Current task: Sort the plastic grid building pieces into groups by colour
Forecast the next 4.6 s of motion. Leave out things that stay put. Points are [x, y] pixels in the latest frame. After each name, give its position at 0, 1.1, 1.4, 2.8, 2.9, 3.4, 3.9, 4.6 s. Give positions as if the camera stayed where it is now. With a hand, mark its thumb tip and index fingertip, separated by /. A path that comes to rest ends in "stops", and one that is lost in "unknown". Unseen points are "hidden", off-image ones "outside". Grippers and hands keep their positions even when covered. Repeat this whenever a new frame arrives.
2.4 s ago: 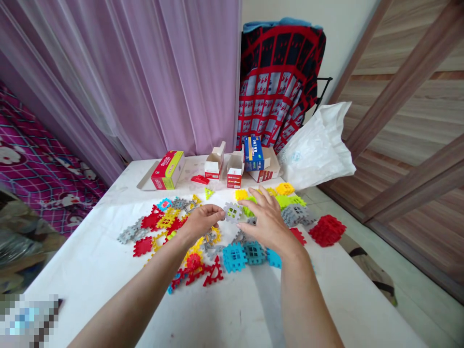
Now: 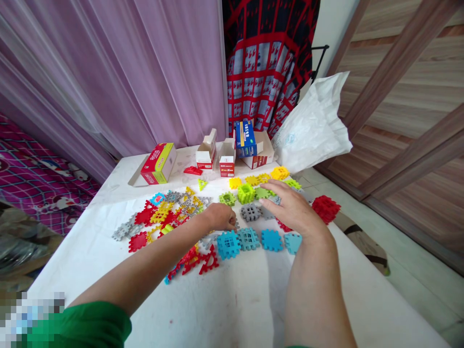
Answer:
grey square frame piece: [234, 224] [222, 218] [224, 216] [223, 224] stops
grey square frame piece: hidden hidden hidden hidden hidden [186, 210] [192, 214] [171, 230]
left hand: [233, 230]/[230, 227] [215, 219]/[213, 214] [224, 224]/[221, 215] [149, 239]/[153, 235] [146, 238]/[152, 234] [137, 236]/[143, 230] [137, 235]/[144, 230] [156, 239]/[163, 236]
right hand: [262, 199]/[258, 187] [260, 201]/[255, 189] [261, 200]/[254, 189] [224, 224]/[218, 215] [215, 236]/[208, 229] [189, 220]/[184, 207] [193, 223]/[193, 213] [175, 224]/[173, 230]

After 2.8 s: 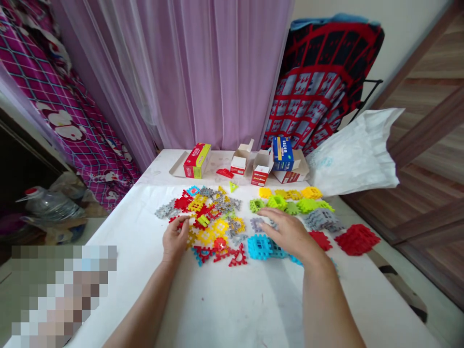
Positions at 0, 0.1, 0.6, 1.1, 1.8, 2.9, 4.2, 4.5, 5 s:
grey square frame piece: hidden hidden [219, 205] [223, 210] [207, 219] [221, 217] [259, 224] stops
left hand: [187, 221]/[188, 219] [185, 221]/[188, 218] [178, 216]/[181, 213] [179, 216]/[182, 213] [196, 223]/[199, 222] [200, 227]/[201, 231] [199, 224]/[200, 227] [191, 222]/[192, 224] [185, 215]/[187, 219]
right hand: [261, 224]/[254, 215] [250, 233]/[243, 226] [221, 215]/[217, 202] [224, 218]/[224, 209] [213, 214]/[209, 219] [221, 228]/[222, 209] [279, 227]/[273, 210] [230, 237]/[225, 230] [200, 272]/[204, 265]

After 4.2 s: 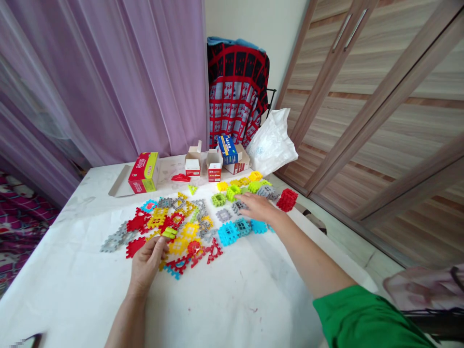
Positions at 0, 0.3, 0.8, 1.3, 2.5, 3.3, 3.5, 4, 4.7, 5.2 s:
grey square lattice piece: hidden hidden hidden [168, 202] [168, 203] [202, 208] [211, 211] [215, 207] [246, 200] [242, 203]
left hand: [166, 238]/[168, 242] [156, 240]/[158, 243] [146, 237]/[150, 240] [150, 236]/[153, 240] [169, 210]/[165, 207] [191, 207]/[190, 216] [203, 208]/[202, 219] [214, 215]/[209, 220] [170, 235]/[165, 230] [143, 255]/[140, 246]
right hand: [240, 211]/[233, 199] [202, 237]/[195, 232] [179, 283]/[182, 275] unknown

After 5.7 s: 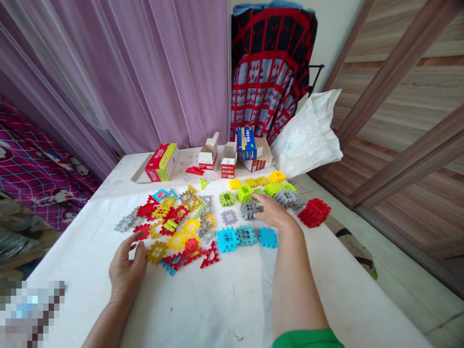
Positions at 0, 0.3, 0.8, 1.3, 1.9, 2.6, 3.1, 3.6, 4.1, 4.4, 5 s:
grey square window grid piece: hidden hidden hidden [185, 198] [187, 193] [231, 203] [258, 201] [249, 208] stops
left hand: [143, 243]/[142, 233] [142, 243]/[143, 234] [154, 234]/[159, 227] [187, 202]/[185, 202] [187, 195]/[188, 196] [227, 202]/[221, 208] [213, 201]/[214, 205] [175, 227]/[174, 226] [173, 226]/[172, 226] [187, 223]/[188, 220] [207, 219]/[209, 216]
right hand: [257, 214]/[249, 196] [258, 207]/[251, 193] [252, 207]/[247, 196] [254, 206]/[248, 197] [256, 205]/[252, 197] [240, 216]/[233, 191] [261, 210]/[261, 193] [255, 214]/[253, 198] [257, 214]/[253, 198] [256, 210]/[254, 198] [256, 207]/[252, 199]

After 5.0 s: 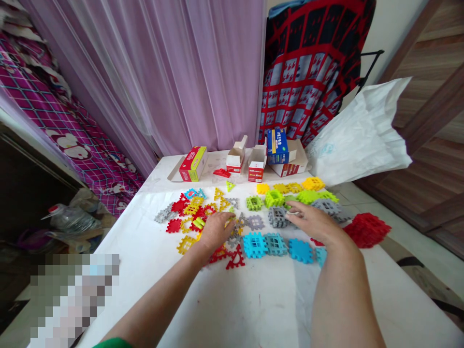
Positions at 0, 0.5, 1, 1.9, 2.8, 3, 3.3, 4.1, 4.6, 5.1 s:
yellow square grid piece: hidden [211, 207] [221, 196] [248, 205] [307, 176] [295, 181] [293, 183] [290, 185] stops
left hand: [234, 220]/[235, 217] [217, 210]/[213, 208] [219, 190]/[218, 194] [245, 208]/[236, 210] [180, 221]/[179, 215] [170, 222]/[168, 215] unknown
right hand: [287, 214]/[283, 205] [305, 209]/[299, 202] [317, 197]/[311, 191] [257, 214]/[252, 198] [311, 183]/[304, 173] [302, 186]/[293, 176] [302, 188]/[292, 176] [255, 183]/[251, 182] [221, 211]/[223, 202] [225, 209]/[221, 202]

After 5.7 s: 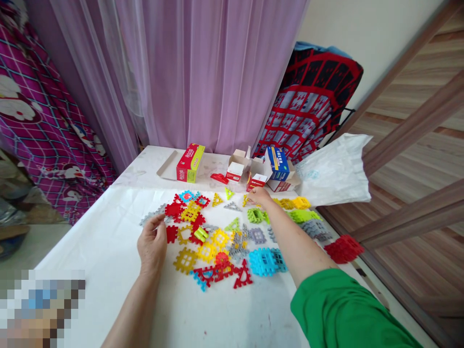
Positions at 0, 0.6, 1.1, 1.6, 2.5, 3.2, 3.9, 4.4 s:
yellow triangle piece: [217, 200] [217, 200] [217, 200] [213, 201] [221, 205] [218, 209] [244, 200] [243, 201]
right hand: [248, 198]/[247, 198] [251, 210]/[245, 203] [233, 201]/[229, 197] [215, 206]/[213, 200] [223, 207]/[225, 211] [224, 211]/[221, 207] [249, 204]/[246, 198] [245, 201]/[244, 196]

